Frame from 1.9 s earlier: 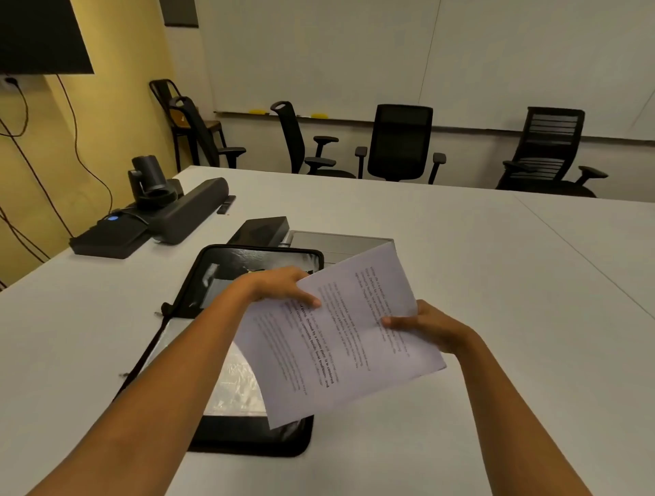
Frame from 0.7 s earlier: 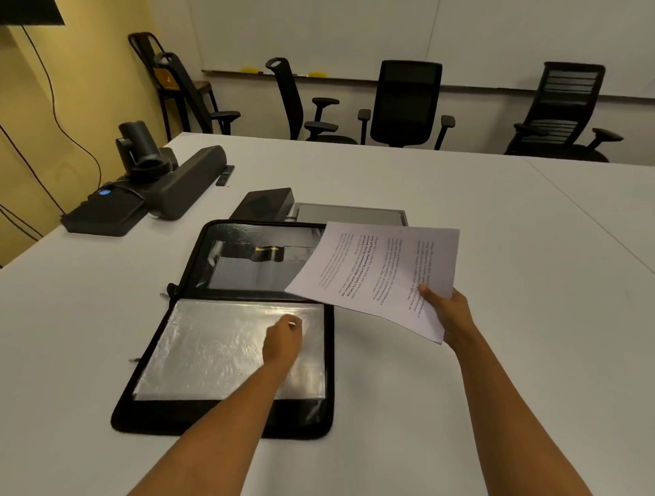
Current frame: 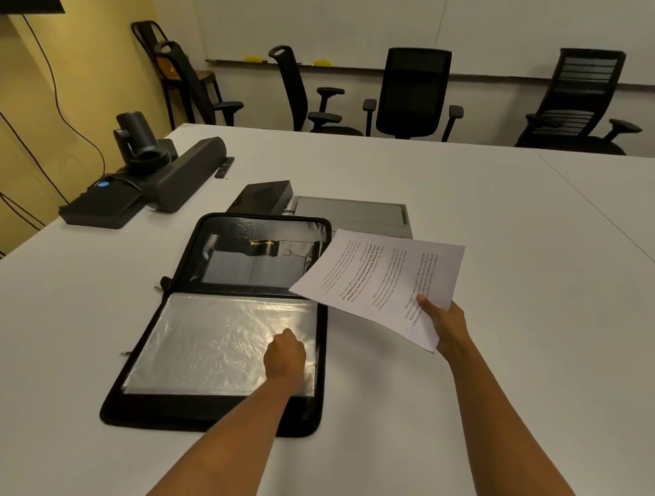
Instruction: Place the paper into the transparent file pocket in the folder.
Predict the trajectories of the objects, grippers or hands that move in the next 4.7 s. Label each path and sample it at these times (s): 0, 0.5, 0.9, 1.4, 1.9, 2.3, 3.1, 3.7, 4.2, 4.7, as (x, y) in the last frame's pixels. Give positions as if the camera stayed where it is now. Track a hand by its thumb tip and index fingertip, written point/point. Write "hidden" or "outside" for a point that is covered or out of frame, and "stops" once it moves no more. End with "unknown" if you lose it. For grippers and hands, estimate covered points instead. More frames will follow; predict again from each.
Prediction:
printed white paper sheets: (383, 282) (399, 286) (408, 293) (403, 304) (389, 345) (388, 321) (377, 325) (380, 350) (379, 347) (381, 336)
left hand: (291, 341)/(291, 343) (290, 339)/(289, 335) (291, 342)/(289, 334) (297, 359)/(291, 322) (317, 366)/(299, 333) (292, 361)/(291, 336) (303, 371)/(302, 347) (319, 385)/(321, 358) (317, 330)/(311, 299) (325, 347)/(312, 313)
right hand: (417, 297)/(425, 288) (431, 305)/(440, 295) (443, 312)/(450, 301) (444, 327)/(448, 316) (440, 356)/(434, 347) (431, 334)/(431, 322) (425, 335)/(425, 324) (419, 349)/(415, 340) (420, 348)/(414, 337) (419, 346)/(415, 334)

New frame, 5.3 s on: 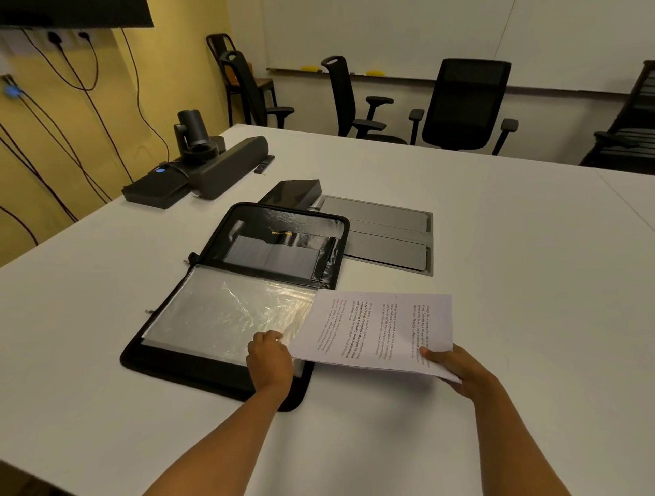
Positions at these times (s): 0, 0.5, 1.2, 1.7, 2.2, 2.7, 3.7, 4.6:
printed white paper sheets: (377, 330) (378, 324) (377, 344) (374, 338) (375, 324) (372, 326) stops
left hand: (278, 344)/(277, 333) (280, 347)/(281, 343) (302, 338)/(305, 328) (311, 323)/(310, 294) (291, 334)/(288, 319) (278, 344)/(277, 339) (266, 355)/(268, 343) (270, 355)/(270, 342)
right hand: (418, 352)/(419, 339) (415, 346)/(418, 331) (410, 375)/(409, 352) (414, 364)/(411, 343) (416, 347)/(414, 329) (414, 349)/(412, 330) (414, 351)/(413, 333) (415, 355)/(412, 340)

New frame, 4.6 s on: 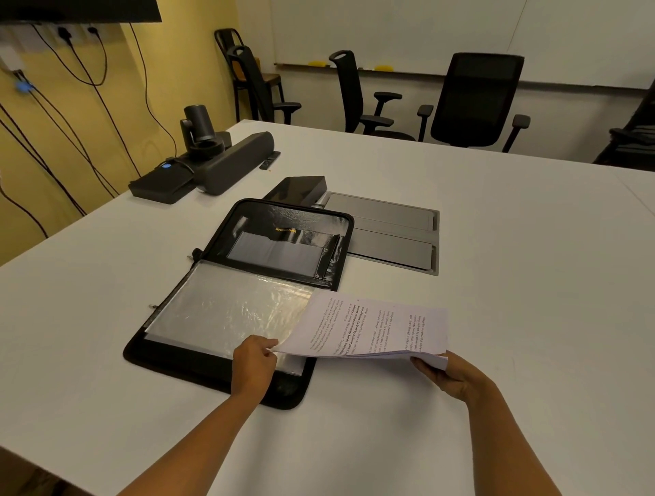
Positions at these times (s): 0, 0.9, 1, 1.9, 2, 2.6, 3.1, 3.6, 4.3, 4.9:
printed white paper sheets: (370, 328) (369, 329) (369, 330) (327, 331) (318, 331) (310, 321) (337, 335) (401, 315) (390, 322) (381, 325)
left hand: (270, 353)/(271, 340) (284, 347)/(281, 341) (286, 354)/(282, 350) (292, 359)/(300, 355) (293, 360)/(303, 359) (290, 331)/(284, 319) (276, 301)/(271, 302) (286, 316)/(279, 320) (309, 303)/(306, 293) (289, 312)/(305, 283)
right hand: (417, 356)/(415, 340) (409, 360)/(412, 337) (409, 362)/(412, 338) (363, 338)/(364, 326) (355, 337)/(357, 324) (351, 322)/(357, 308) (384, 337)/(383, 316) (456, 331)/(449, 314) (447, 328)/(441, 310) (434, 328)/(428, 310)

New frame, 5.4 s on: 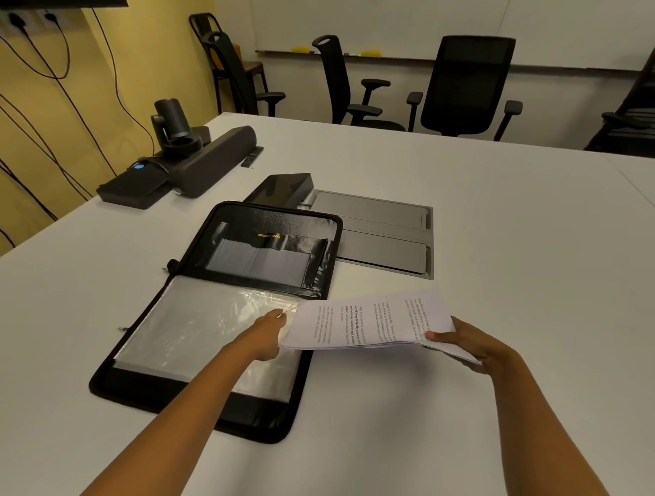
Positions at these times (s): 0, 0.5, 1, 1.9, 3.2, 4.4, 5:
printed white paper sheets: (370, 323) (367, 324) (365, 321) (321, 352) (298, 350) (241, 339) (231, 336)
left hand: (273, 352)/(285, 309) (274, 347)/(283, 316) (289, 350)/(287, 324) (294, 330)/(300, 318) (267, 353)/(266, 328) (209, 338)/(216, 319) (221, 335)/(229, 311)
right hand: (424, 338)/(421, 317) (419, 346)/(414, 327) (408, 342)/(411, 314) (365, 349)/(365, 337) (364, 343)/(369, 331) (300, 339)/(311, 325) (291, 333)/(300, 321)

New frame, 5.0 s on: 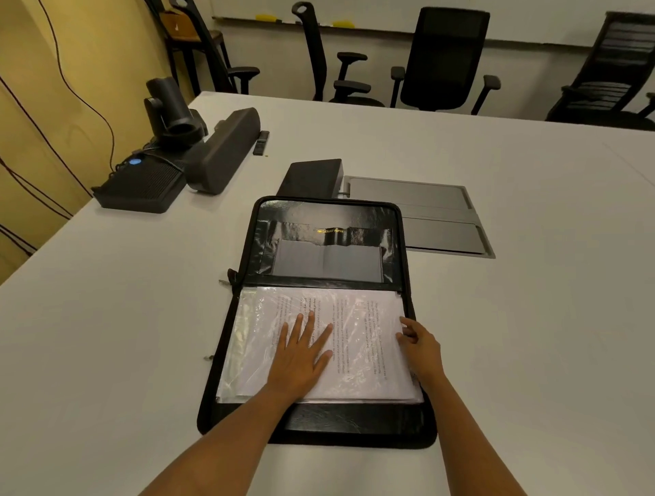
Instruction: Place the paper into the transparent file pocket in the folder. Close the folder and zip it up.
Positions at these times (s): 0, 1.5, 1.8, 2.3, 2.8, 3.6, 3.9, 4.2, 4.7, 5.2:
printed white paper sheets: (325, 344) (313, 343) (313, 343) (313, 343) (313, 343) (323, 312) (346, 312) (358, 318) (395, 345) (395, 345)
black zippered portfolio folder: (322, 307) (322, 307) (322, 307) (323, 305) (321, 298) (296, 284) (309, 290) (311, 308) (351, 322) (403, 353)
left hand: (325, 346)/(322, 318) (276, 308)/(273, 286) (271, 285)/(268, 271) (258, 252)/(237, 247) (253, 226)/(246, 237) (198, 260)/(193, 272) (221, 293)/(212, 306) (246, 330)/(219, 342) (295, 312)/(275, 314) (393, 344)/(372, 336)
right hand: (400, 332)/(401, 318) (415, 324)/(413, 320) (393, 298)/(398, 292) (401, 298)/(410, 291) (403, 293)/(410, 288) (405, 320)/(410, 327) (404, 341)/(423, 338) (429, 350)/(445, 342) (449, 377)/(444, 361) (469, 347)/(456, 341)

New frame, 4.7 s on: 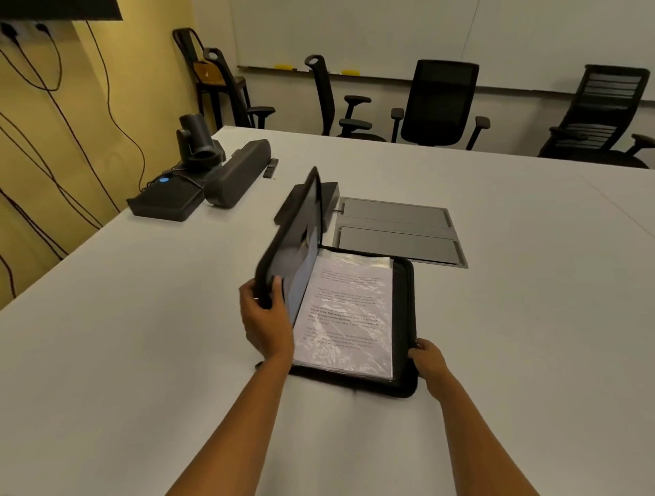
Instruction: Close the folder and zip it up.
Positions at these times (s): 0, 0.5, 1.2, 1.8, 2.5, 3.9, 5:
black zippered portfolio folder: (327, 302) (362, 318) (372, 318) (366, 317) (362, 318) (361, 317) (368, 317)
left hand: (277, 278)/(263, 281) (350, 306)/(335, 300) (340, 378)/(327, 351) (316, 380)/(321, 350) (284, 377)/(287, 367) (278, 378)/(286, 374) (317, 382)/(321, 347)
right hand: (411, 357)/(410, 347) (419, 321)/(412, 319) (424, 363)/(424, 353) (414, 382)/(425, 363) (372, 380)/(373, 372) (342, 387)/(341, 396) (371, 391)/(374, 400)

